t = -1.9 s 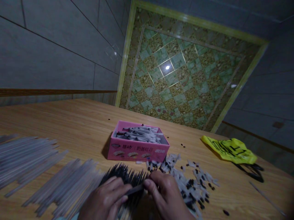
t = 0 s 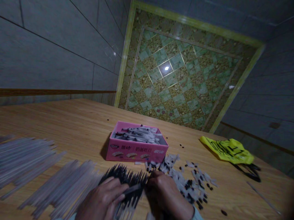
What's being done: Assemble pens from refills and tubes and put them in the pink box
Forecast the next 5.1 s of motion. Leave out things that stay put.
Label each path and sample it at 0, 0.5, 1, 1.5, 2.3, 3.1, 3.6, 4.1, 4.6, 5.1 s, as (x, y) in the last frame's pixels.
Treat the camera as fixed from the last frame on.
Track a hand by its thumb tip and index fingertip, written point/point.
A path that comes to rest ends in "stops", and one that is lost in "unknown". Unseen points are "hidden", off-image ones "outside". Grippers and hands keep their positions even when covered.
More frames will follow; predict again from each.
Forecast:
translucent pen tube: (128, 191) (129, 190) (112, 172) (117, 178) (117, 183) (115, 188) (130, 166) (139, 131) hidden hidden
translucent pen cap: hidden (148, 179) (147, 180) (140, 182) (138, 186) (135, 193) (145, 174) hidden hidden hidden
left hand: (122, 195)/(133, 189) (123, 194)/(131, 188) (116, 172)/(116, 169) (119, 177)/(119, 175) (124, 181)/(117, 182) (126, 187)/(119, 189) (119, 169)/(119, 179) (98, 181)/(96, 181) (90, 187)/(93, 185) (96, 177)/(101, 180)
right hand: (154, 191)/(150, 191) (152, 180)/(148, 174) (146, 181)/(146, 179) (140, 185)/(143, 181) (138, 187)/(142, 188) (140, 193)/(143, 195) (142, 173)/(144, 175) (146, 135)/(144, 132) (140, 184)/(137, 185) (132, 213)/(130, 214)

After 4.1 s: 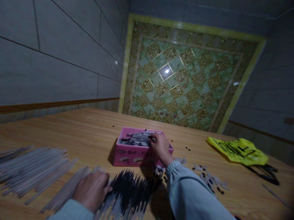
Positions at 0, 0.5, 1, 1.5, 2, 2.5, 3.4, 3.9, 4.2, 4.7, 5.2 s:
translucent pen tube: hidden hidden hidden (129, 185) (126, 179) (128, 183) (126, 179) (127, 183) (128, 186) (129, 188) (126, 181)
black pen refill: hidden hidden hidden hidden hidden hidden (156, 196) (154, 193) (153, 192) (151, 189) hidden
left hand: (108, 186)/(106, 187) (101, 192)/(103, 190) (106, 182)/(110, 185) (129, 177)/(127, 178) (123, 177)/(123, 174) (125, 180)/(124, 177) (123, 178)/(123, 175) (122, 182)/(123, 177) (124, 185)/(124, 181) (128, 187)/(127, 183) (123, 184)/(123, 177)
right hand: (150, 139)/(149, 137) (148, 188)/(145, 189) (142, 218)/(139, 219) (152, 201)/(148, 200) (155, 198)/(153, 190) (151, 217)/(143, 211) (159, 200)/(156, 199) unknown

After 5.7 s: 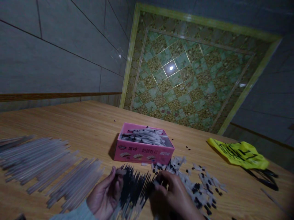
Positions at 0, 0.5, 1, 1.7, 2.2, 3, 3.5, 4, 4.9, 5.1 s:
translucent pen tube: (119, 172) (124, 175) (127, 181) (126, 182) (126, 183) (125, 180) (126, 182) stops
translucent pen cap: (156, 184) (148, 189) (149, 193) (150, 198) stops
left hand: (116, 174)/(117, 171) (125, 178)/(124, 172) (132, 182)/(126, 177) (132, 185)/(127, 176) (131, 184)/(126, 177) (131, 180)/(125, 178) (132, 179)/(126, 181) (132, 180)/(124, 181) (133, 181)/(127, 184) (132, 180)/(126, 181)
right hand: (158, 188)/(156, 184) (150, 193)/(145, 181) (151, 193)/(148, 183) (174, 177)/(169, 177) (168, 177)/(163, 179) (146, 191)/(146, 188) (145, 193)/(146, 191) (146, 192)/(147, 188) (148, 187)/(147, 204) (145, 192)/(146, 194)

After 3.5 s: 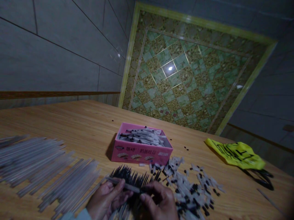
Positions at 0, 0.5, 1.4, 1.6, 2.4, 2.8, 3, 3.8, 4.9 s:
translucent pen tube: (123, 184) (122, 183) (123, 186) (123, 184) (123, 186) (123, 185) (122, 184) (128, 184) (131, 193)
left hand: (130, 181)/(123, 183) (129, 181)/(121, 182) (130, 183)/(124, 185) (129, 181)/(122, 183) (130, 182)/(124, 184) (130, 183)/(124, 185) (126, 180)/(124, 180) (126, 182)/(130, 182) (133, 195)/(135, 201)
right hand: (142, 195)/(143, 193) (144, 193)/(144, 189) (145, 188)/(144, 206) (143, 193)/(144, 195) (143, 194)/(143, 204) (142, 194)/(142, 208) (146, 186)/(146, 203) (171, 180)/(164, 171) (151, 184)/(147, 186)

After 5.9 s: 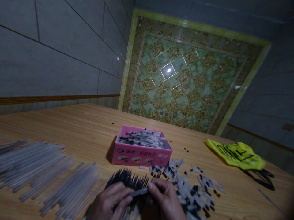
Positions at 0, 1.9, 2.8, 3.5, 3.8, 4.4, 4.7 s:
translucent pen tube: hidden (120, 186) (122, 180) (126, 187) (126, 189) (123, 184) (123, 184)
black pen refill: hidden hidden (158, 176) (152, 188) (144, 191) hidden hidden
right hand: (149, 183)/(151, 196) (149, 198)/(143, 198) (158, 180)/(154, 180) (150, 192)/(146, 192) (147, 192)/(144, 188) (157, 178)/(154, 177) (170, 187)/(165, 187)

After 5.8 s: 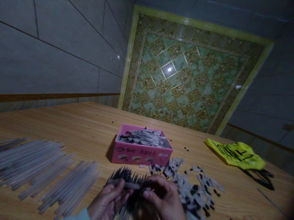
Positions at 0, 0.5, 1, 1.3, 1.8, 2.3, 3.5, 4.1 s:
right hand: (144, 193)/(143, 187) (146, 191)/(144, 191) (146, 192)/(143, 193) (145, 189)/(147, 197) (143, 189)/(148, 201) (144, 192)/(143, 191) (144, 189)/(145, 203) (142, 193)/(144, 203)

